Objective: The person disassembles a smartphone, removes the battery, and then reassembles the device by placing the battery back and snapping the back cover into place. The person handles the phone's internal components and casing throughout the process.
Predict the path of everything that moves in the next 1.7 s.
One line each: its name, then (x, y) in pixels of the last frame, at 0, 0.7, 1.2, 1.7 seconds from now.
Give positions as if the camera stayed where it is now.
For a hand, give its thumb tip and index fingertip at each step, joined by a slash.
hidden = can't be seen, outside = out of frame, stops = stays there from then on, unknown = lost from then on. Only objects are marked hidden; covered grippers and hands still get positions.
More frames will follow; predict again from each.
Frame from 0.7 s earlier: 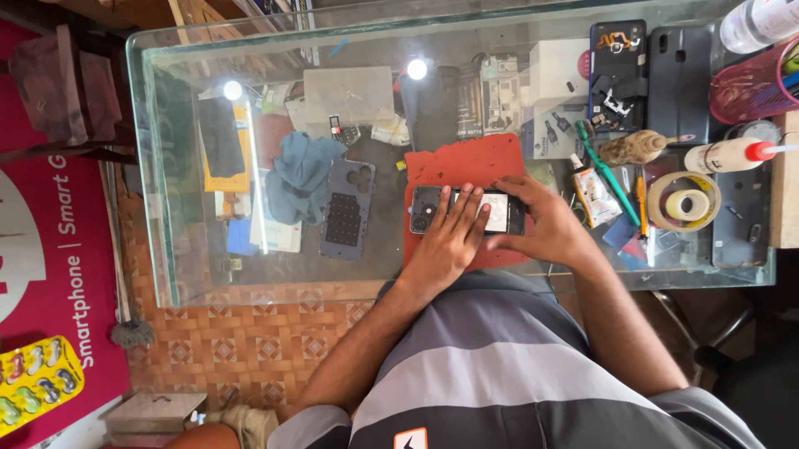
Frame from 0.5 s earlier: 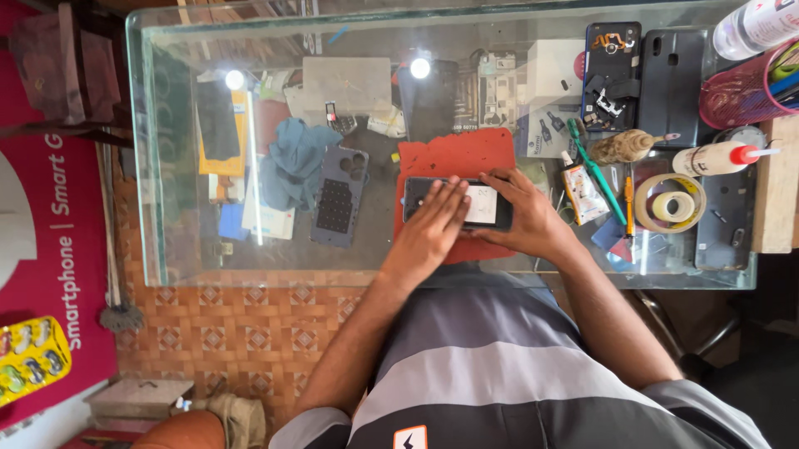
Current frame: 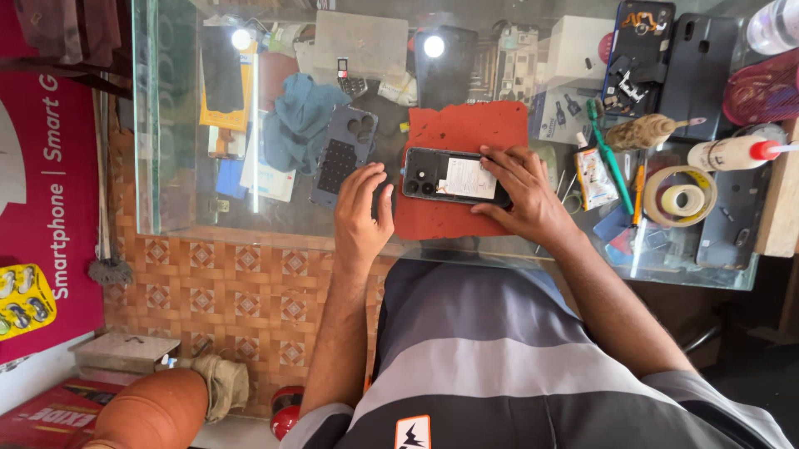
left hand: (387, 186)/(382, 173) (428, 212)/(426, 176) (299, 140)/(303, 147) (309, 140)/(305, 133)
right hand: (476, 213)/(486, 159) (470, 224)/(493, 152) (627, 203)/(621, 207) (629, 207)/(632, 201)

